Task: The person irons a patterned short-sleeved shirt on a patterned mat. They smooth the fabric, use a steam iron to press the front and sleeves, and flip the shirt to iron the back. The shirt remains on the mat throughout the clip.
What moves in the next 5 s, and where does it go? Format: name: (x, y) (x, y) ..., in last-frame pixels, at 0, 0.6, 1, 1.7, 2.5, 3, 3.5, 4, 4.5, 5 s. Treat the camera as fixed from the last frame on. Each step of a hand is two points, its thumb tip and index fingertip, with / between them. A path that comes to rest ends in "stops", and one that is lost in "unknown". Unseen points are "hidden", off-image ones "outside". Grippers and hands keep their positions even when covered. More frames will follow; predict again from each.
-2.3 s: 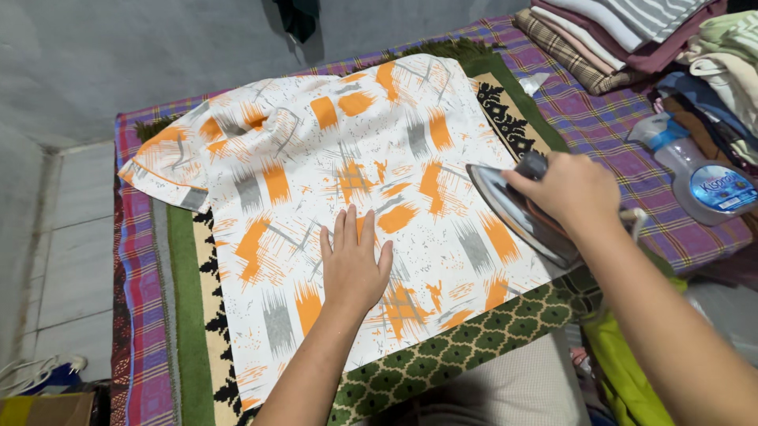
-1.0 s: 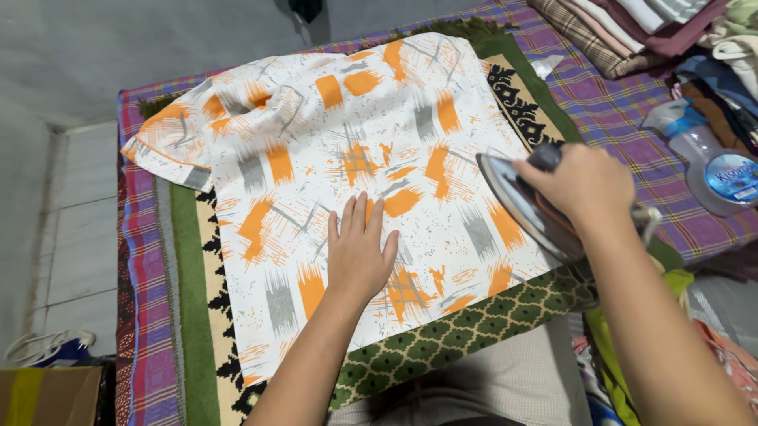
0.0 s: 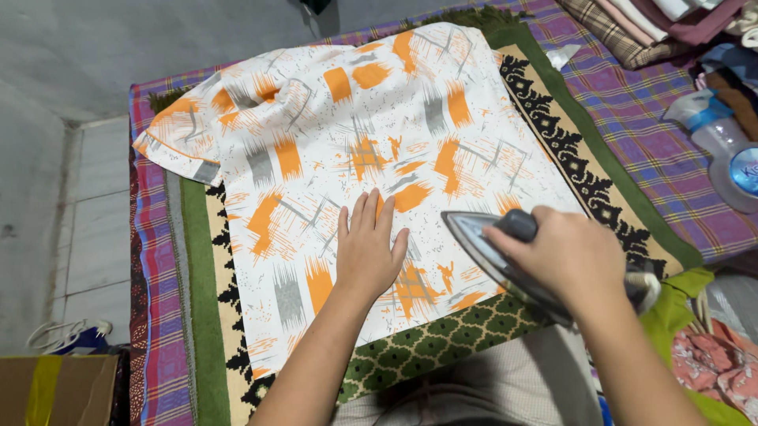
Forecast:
gray steam iron: (527, 258) (493, 233) (504, 267) (491, 242) (503, 164) (542, 165) (532, 226) (521, 219) (492, 227) (496, 272)
left hand: (405, 233)/(387, 199) (405, 234)/(381, 198) (404, 233)/(383, 198) (403, 234)/(388, 201) (400, 233)/(388, 203) (402, 234)/(390, 203) (403, 233)/(391, 201) (400, 229)/(387, 197) (395, 229)/(378, 195) (364, 224)/(349, 201)
right hand: (487, 237)/(535, 241) (449, 207)/(498, 208) (465, 232)/(509, 233) (458, 210)/(504, 204) (477, 123)/(519, 125) (515, 123)/(558, 128) (495, 201)/(538, 193) (482, 207)/(522, 196) (454, 202)/(495, 189) (463, 276)/(501, 256)

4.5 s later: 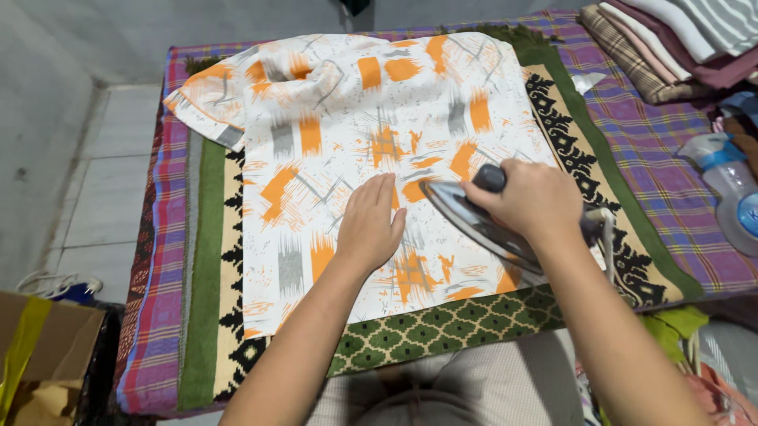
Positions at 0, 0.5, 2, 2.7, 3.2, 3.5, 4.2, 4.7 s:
gray steam iron: (497, 219) (488, 264) (693, 250) stops
white shirt with orange and gray pattern: (385, 178) (385, 178) (385, 178) (392, 198) (393, 218) (396, 240) (399, 242) (397, 226)
left hand: (402, 210)/(391, 175) (372, 201)/(362, 177) (341, 228)/(324, 202) (270, 288)/(265, 264) (244, 329)/(260, 311) (245, 403)/(258, 388) (273, 331)/(250, 304) (283, 375)/(304, 365)
right hand: (463, 190)/(506, 184) (462, 261)/(502, 248) (566, 226)/(610, 200) (573, 246)/(580, 256) (643, 271)/(629, 282) (659, 345)/(646, 351) (596, 309)/(641, 297) (596, 324)/(597, 328)

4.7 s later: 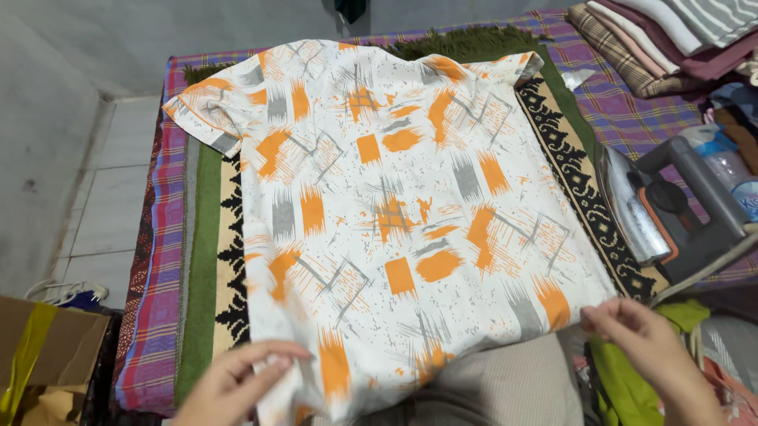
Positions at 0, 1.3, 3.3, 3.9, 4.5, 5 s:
gray steam iron: (669, 207) (669, 207) (669, 207) (669, 207) (669, 207) (647, 195)
white shirt with orange and gray pattern: (393, 219) (390, 171) (395, 242) (399, 225) stops
left hand: (284, 366)/(304, 356) (218, 275)/(265, 210) (253, 413)/(256, 405) (307, 201)/(287, 174) (313, 195)/(295, 170) (311, 194)/(294, 170)
right hand: (593, 314)/(595, 318) (476, 265)/(495, 218) (612, 324)/(632, 319) (484, 188)/(501, 157) (607, 136)/(633, 111) (644, 142)/(670, 151)

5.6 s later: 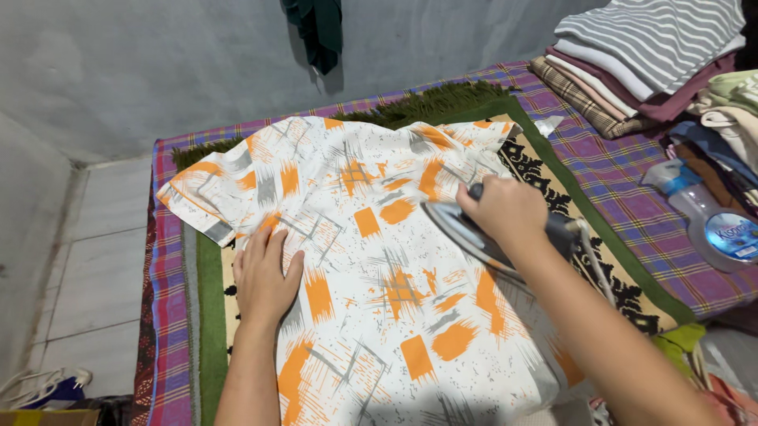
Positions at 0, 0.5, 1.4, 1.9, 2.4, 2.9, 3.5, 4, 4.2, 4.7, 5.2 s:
gray steam iron: (497, 233) (520, 247) (541, 211) (517, 237) (501, 221) (429, 225) (493, 251) (499, 241) (526, 246) (541, 241) (503, 280)
left hand: (300, 256)/(282, 233) (299, 255)/(283, 233) (300, 255)/(286, 233) (298, 255)/(285, 233) (299, 256)/(285, 234) (297, 256)/(283, 235) (281, 251)/(247, 234) (247, 259)/(237, 247) (236, 258)/(238, 249) (247, 258)/(238, 248) (234, 258)/(235, 250)
right hand: (460, 187)/(487, 198) (485, 207)/(514, 212) (511, 161)/(539, 175) (487, 213)/(513, 213) (467, 190)/(490, 192) (396, 190)/(423, 195) (460, 213)/(486, 217) (463, 202)/(490, 207) (493, 200)/(522, 208) (509, 210)/(534, 205) (486, 221)/(503, 240)

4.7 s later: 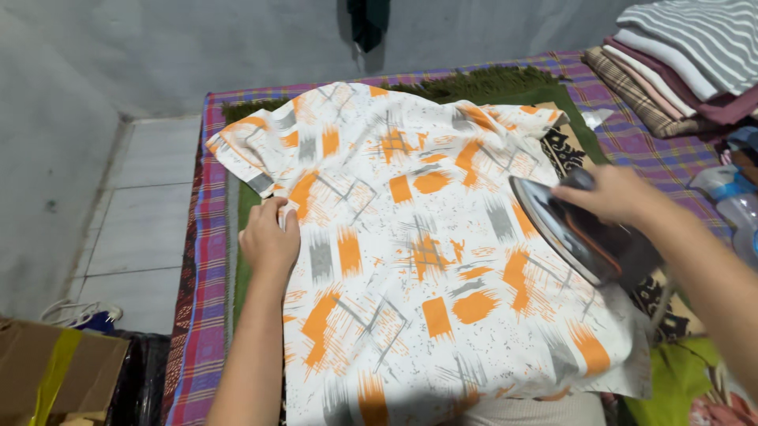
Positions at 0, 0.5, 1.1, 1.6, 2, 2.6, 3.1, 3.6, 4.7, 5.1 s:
gray steam iron: (583, 228) (542, 258) (420, 221) (413, 260) (372, 226) (344, 240) (347, 275) (373, 299) (371, 244) (396, 238)
left hand: (291, 212)/(284, 202) (280, 211)/(281, 204) (283, 204)/(279, 197) (280, 200)/(279, 192) (278, 199)/(278, 190) (278, 198)/(279, 190) (265, 188)/(263, 184) (250, 184)/(250, 182) (268, 190)/(259, 180) (293, 194)/(280, 175)
right hand: (553, 194)/(580, 192) (533, 196)/(548, 219) (386, 174)/(420, 173) (373, 221)/(407, 220) (333, 185)/(368, 186) (299, 201)/(335, 196) (303, 239)/(340, 233) (336, 302)/(367, 278) (326, 237)/(356, 215) (359, 227)/(385, 210)

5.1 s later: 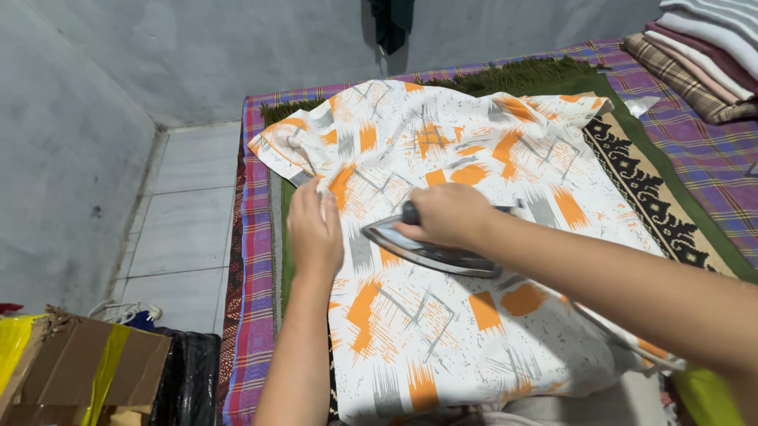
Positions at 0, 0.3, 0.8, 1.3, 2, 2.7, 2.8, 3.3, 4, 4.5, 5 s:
gray steam iron: (436, 240) (449, 231) (421, 210) (390, 209) (477, 207) (539, 226) (532, 217) (591, 241) (621, 229) (611, 204) (610, 229)
left hand: (331, 197)/(318, 179) (363, 199)/(338, 174) (349, 211)/(329, 191) (329, 213)/(319, 188) (386, 230)/(369, 201) (394, 211)/(364, 187) (394, 209)/(366, 186) (396, 210)/(370, 185) (398, 208)/(373, 183) stops
right hand: (397, 229)/(422, 212) (407, 217)/(437, 201) (377, 190)/(405, 179) (348, 180)/(373, 176) (436, 175)/(465, 172) (496, 196)/(528, 189) (490, 187)/(523, 182) (555, 202)/(592, 199) (585, 186)/(625, 186) (579, 165)/(614, 162) (569, 189)/(609, 188)

